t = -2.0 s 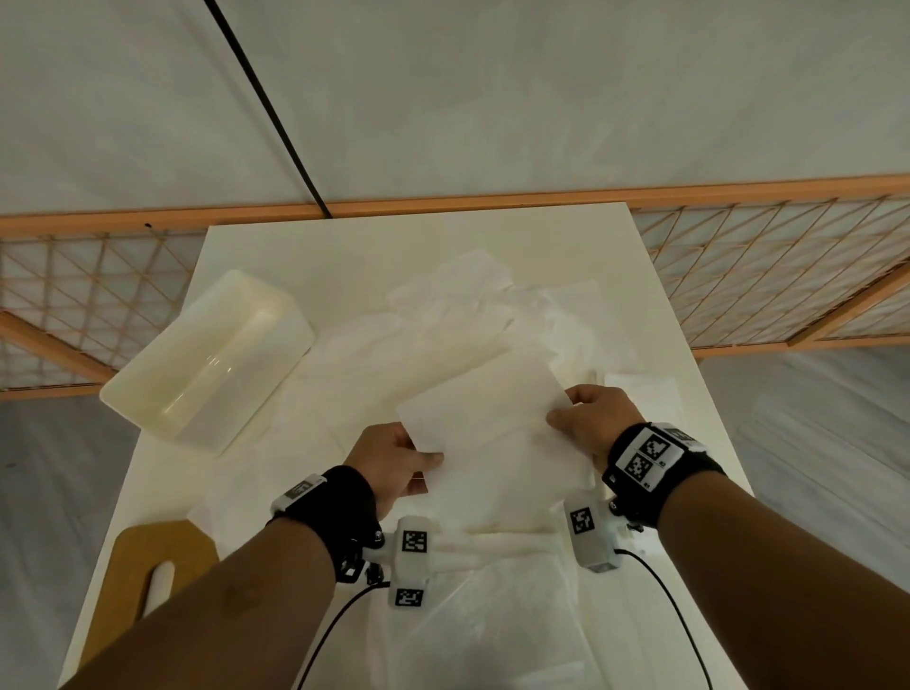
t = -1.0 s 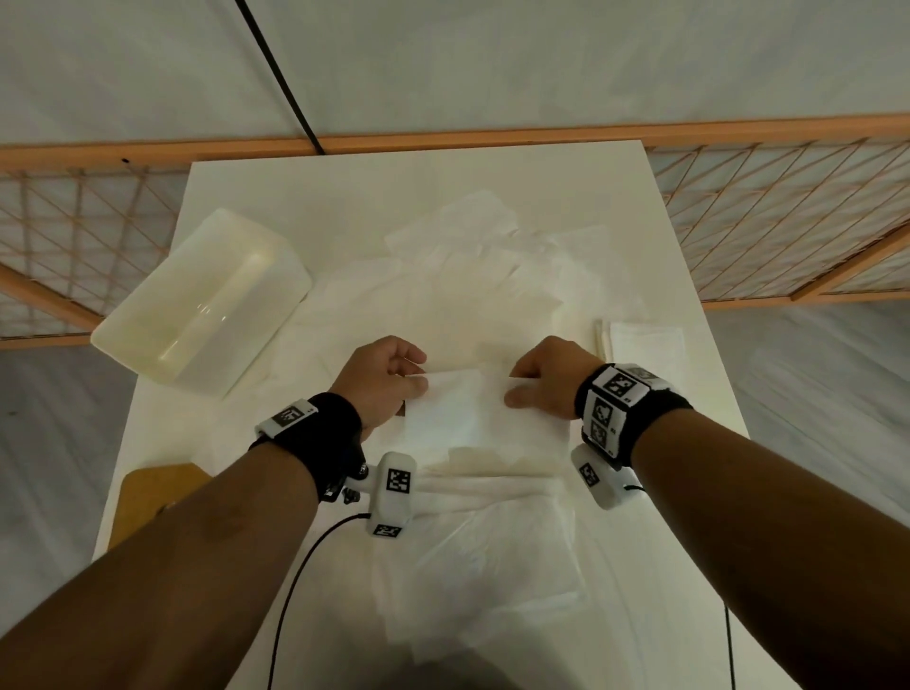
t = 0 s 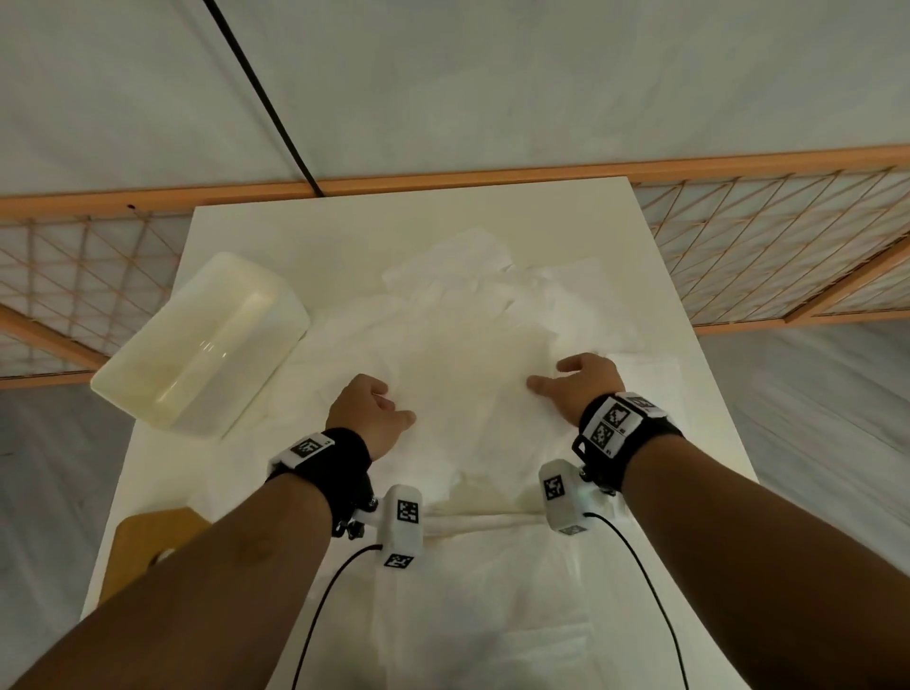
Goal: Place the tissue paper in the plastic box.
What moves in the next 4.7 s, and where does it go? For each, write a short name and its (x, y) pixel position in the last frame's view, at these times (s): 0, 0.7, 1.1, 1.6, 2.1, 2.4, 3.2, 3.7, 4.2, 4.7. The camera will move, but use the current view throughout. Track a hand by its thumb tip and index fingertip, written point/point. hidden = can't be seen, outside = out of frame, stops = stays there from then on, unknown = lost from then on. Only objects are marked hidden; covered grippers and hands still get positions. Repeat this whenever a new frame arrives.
white tissue sheet: (469, 398) (472, 413) (475, 432) (485, 577) stops
white tissue sheet: hidden hidden hidden (503, 398) (503, 398) (517, 411) (493, 370) (480, 395) (468, 417) (461, 478)
left hand: (414, 412)/(385, 394) (389, 391)/(396, 395) (418, 392)/(400, 399) (363, 359)/(380, 396) (457, 450)/(444, 434) (446, 455)/(440, 437) (438, 379)/(439, 362) (411, 403)/(423, 381) (416, 408)/(401, 381) (393, 361)/(396, 387)
right hand: (527, 375)/(554, 371) (560, 403)/(523, 403) (509, 383)/(533, 380) (513, 547)/(500, 548) (498, 403)/(517, 382) (523, 356)/(551, 324) (533, 359)/(544, 342) (557, 381)/(549, 373) (512, 393)/(539, 352) (463, 452)/(467, 452)

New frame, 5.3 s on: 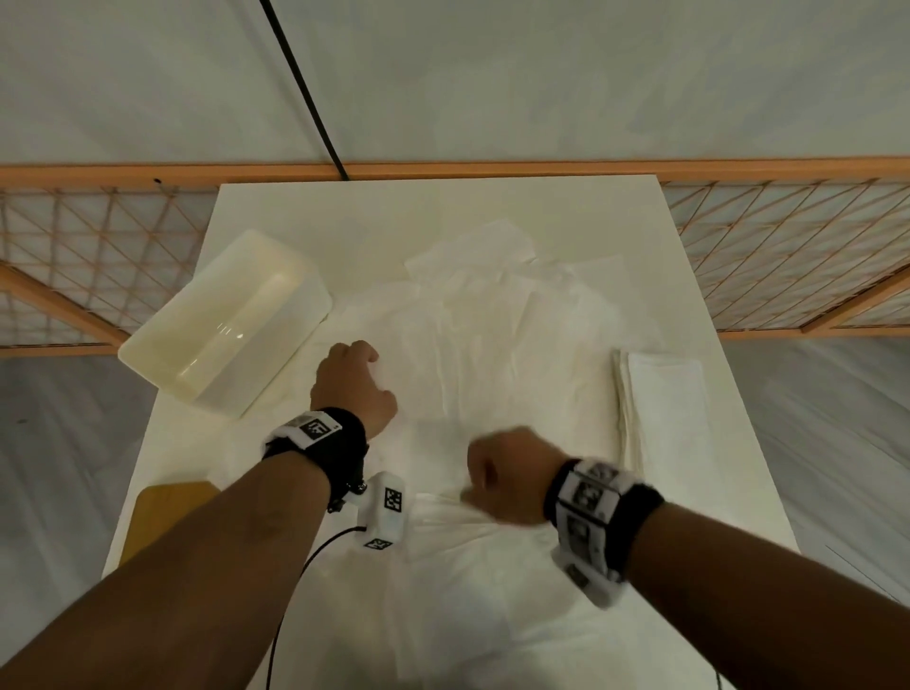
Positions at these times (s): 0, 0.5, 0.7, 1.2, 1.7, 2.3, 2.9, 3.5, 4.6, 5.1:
white tissue sheet: (412, 391) (381, 403) (384, 401) (417, 389) (443, 386) (445, 379) (458, 380) (449, 385) (541, 506) (505, 548)
left hand: (383, 392)/(373, 362) (352, 414)/(347, 407) (362, 413)/(355, 397) (352, 365)/(355, 369) (407, 339)/(438, 368) (442, 391)/(417, 386) (445, 403)/(427, 390) (430, 404)/(415, 391) (527, 510)/(521, 503) (503, 450)/(470, 439)
right hand: (460, 500)/(479, 488) (394, 410)/(421, 391) (398, 409)/(420, 396) (460, 371)/(463, 361) (426, 386)/(453, 338) (462, 373)/(479, 379) (470, 384)/(490, 379) (452, 354)/(471, 336) (577, 322)/(573, 349) (490, 369)/(525, 367)

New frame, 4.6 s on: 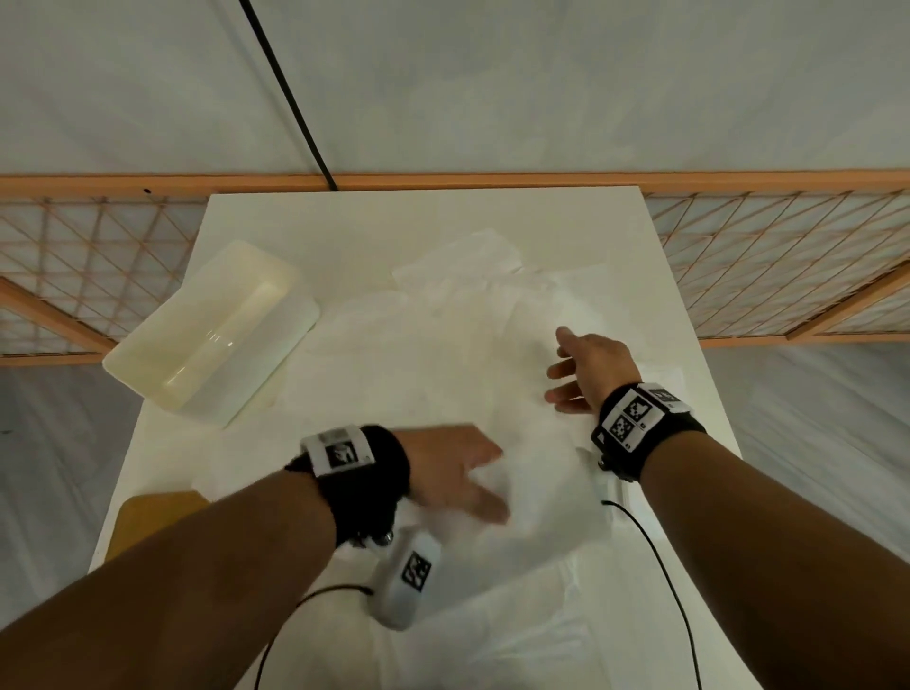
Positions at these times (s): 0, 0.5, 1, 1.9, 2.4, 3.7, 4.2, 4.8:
white tissue sheet: (519, 512) (482, 555) (482, 555) (482, 555) (482, 555) (482, 555) hidden hidden
white tissue sheet: hidden (454, 378) (448, 369) (539, 350) (500, 346) (493, 503) (494, 565) (494, 565)
left hand: (508, 517)/(502, 510) (486, 458)/(454, 446) (440, 410)/(431, 410) (477, 393)/(473, 378) (497, 370)/(447, 353) (487, 507)/(492, 493) (516, 529)/(493, 484) (519, 410)/(515, 401)
right hand: (559, 330)/(556, 357) (475, 377)/(510, 375) (478, 349)/(483, 354) (593, 343)/(593, 353) (511, 332)/(516, 337) (547, 388)/(568, 385) (520, 378)/(543, 403) (552, 356)/(561, 365)

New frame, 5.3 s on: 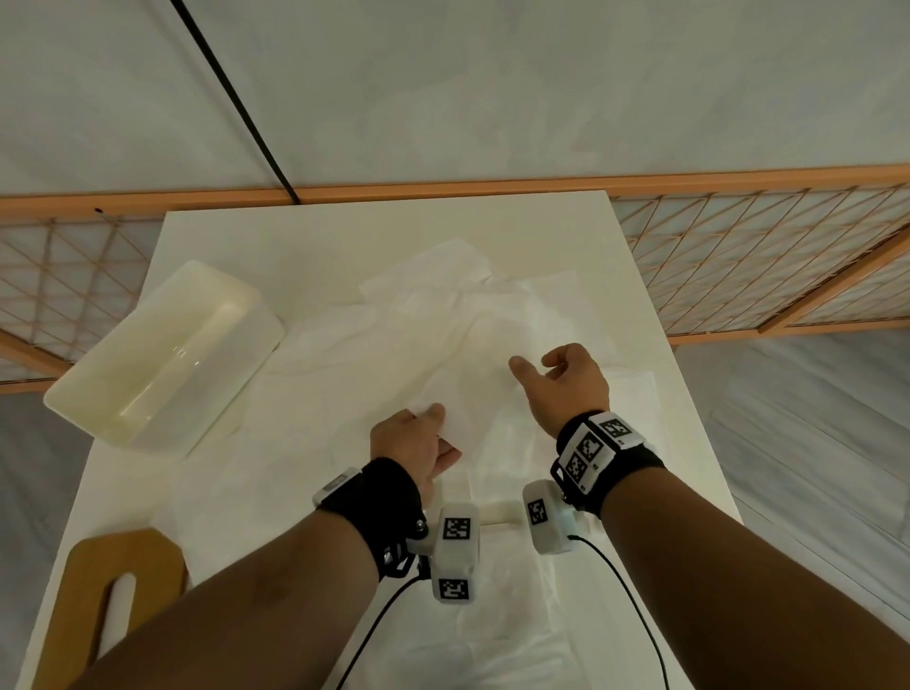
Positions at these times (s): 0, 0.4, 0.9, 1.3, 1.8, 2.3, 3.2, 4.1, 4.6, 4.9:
white tissue sheet: (476, 384) (477, 392) (458, 415) (467, 583) (459, 591) stops
white tissue sheet: hidden hidden hidden hidden (407, 420) (407, 420) (420, 427) (394, 445) (390, 451) (399, 436)
left hand: (443, 409)/(444, 413) (472, 430)/(455, 414) (460, 387)/(457, 387) (452, 594)/(465, 563) (433, 477)/(403, 458) (400, 483)/(373, 457) (425, 455)/(407, 450) (365, 414)/(377, 439) (379, 461)/(355, 454) (384, 420)/(373, 438)
right hand: (519, 354)/(546, 361) (489, 376)/(496, 404) (467, 383)/(462, 382) (529, 384)/(529, 389) (438, 418)/(460, 412) (423, 431)/(440, 424) (453, 415)/(452, 422) (365, 426)/(379, 430) (395, 449)/(419, 443) (399, 418)/(422, 431)

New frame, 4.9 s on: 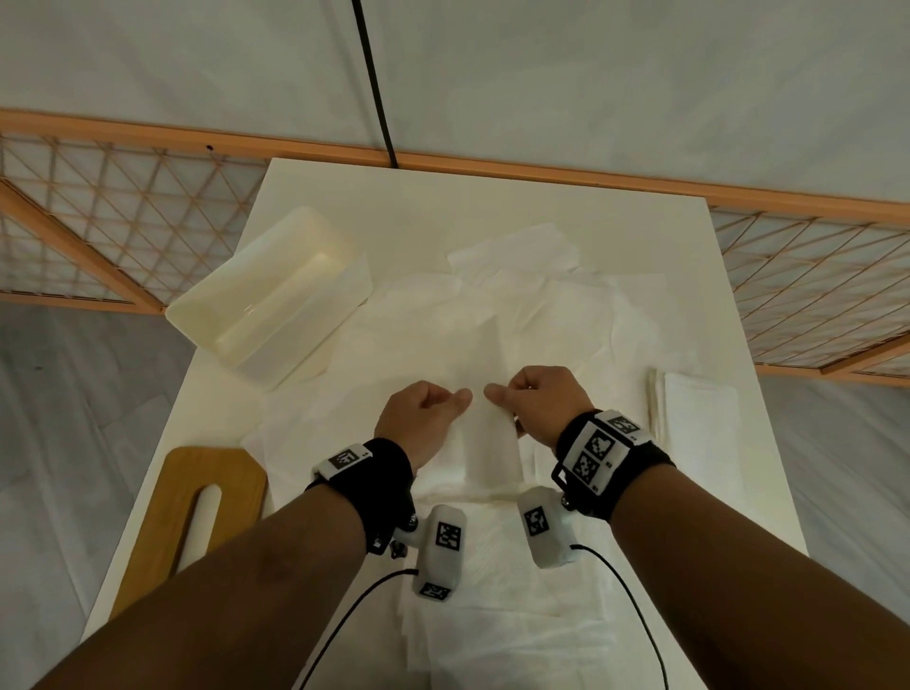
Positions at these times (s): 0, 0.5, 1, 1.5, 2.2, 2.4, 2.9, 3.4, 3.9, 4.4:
white tissue sheet: (476, 405) (528, 498) (510, 580) stops
white tissue sheet: hidden hidden (471, 396) (435, 422) (463, 408) (478, 398) (480, 391) (459, 385) (447, 383) (448, 378)
left hand: (469, 387)/(453, 403) (535, 500)/(541, 463) (520, 470)/(490, 438) (408, 418)/(388, 408) (458, 415)/(438, 401) (498, 419)/(476, 398) (524, 396)/(493, 383) (439, 371)/(417, 372) (433, 378)/(412, 377) (442, 358)/(414, 360)
right hand: (485, 387)/(508, 404) (589, 340)/(581, 386) (524, 388)/(545, 403) (451, 431)/(463, 452) (498, 382)/(505, 404) (516, 370)/(529, 368) (498, 352)/(499, 382) (467, 384)/(490, 384) (462, 378)/(485, 388) (472, 368)/(474, 381)

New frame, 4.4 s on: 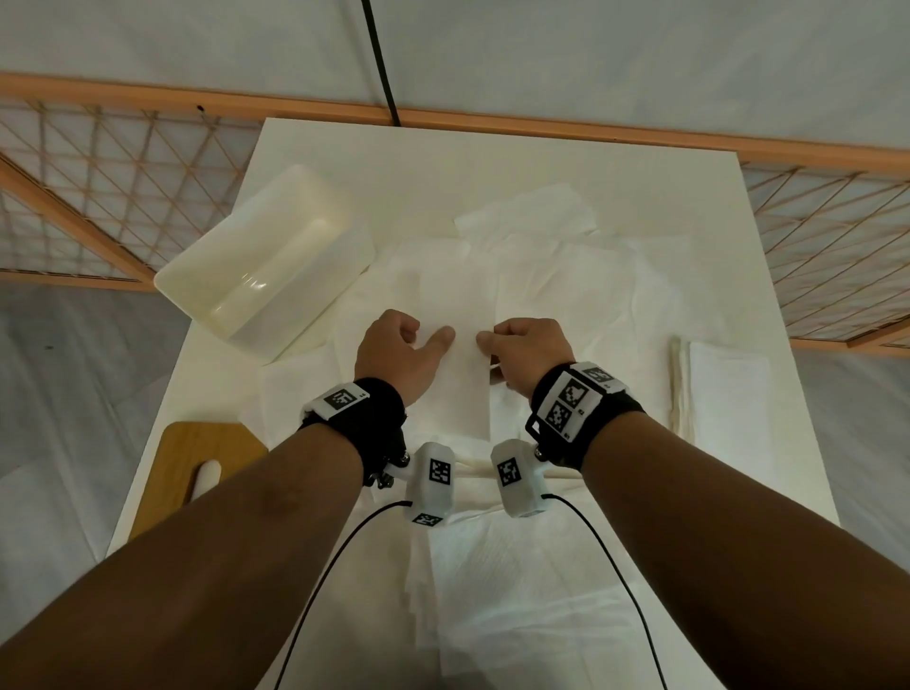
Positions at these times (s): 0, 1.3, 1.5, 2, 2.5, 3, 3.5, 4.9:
white tissue sheet: (455, 349) (526, 549) (526, 549) (526, 549) (526, 549) (526, 549) (526, 549) hidden
white tissue sheet: hidden (475, 363) (476, 363) (477, 347) (441, 358) (417, 349) (495, 360) (515, 534)
left hand: (449, 326)/(419, 329) (499, 423)/(456, 365) (512, 420)/(459, 371) (534, 367)/(491, 350) (416, 334)/(389, 319) (416, 345)/(386, 331) (493, 328)/(503, 324) (383, 346)/(374, 342)
right hand: (481, 336)/(482, 350) (519, 336)/(546, 338) (515, 331)/(526, 341) (492, 319)/(496, 324) (473, 360)/(487, 356) (427, 332)/(439, 342) (557, 280)/(537, 320) (458, 333)/(478, 345)

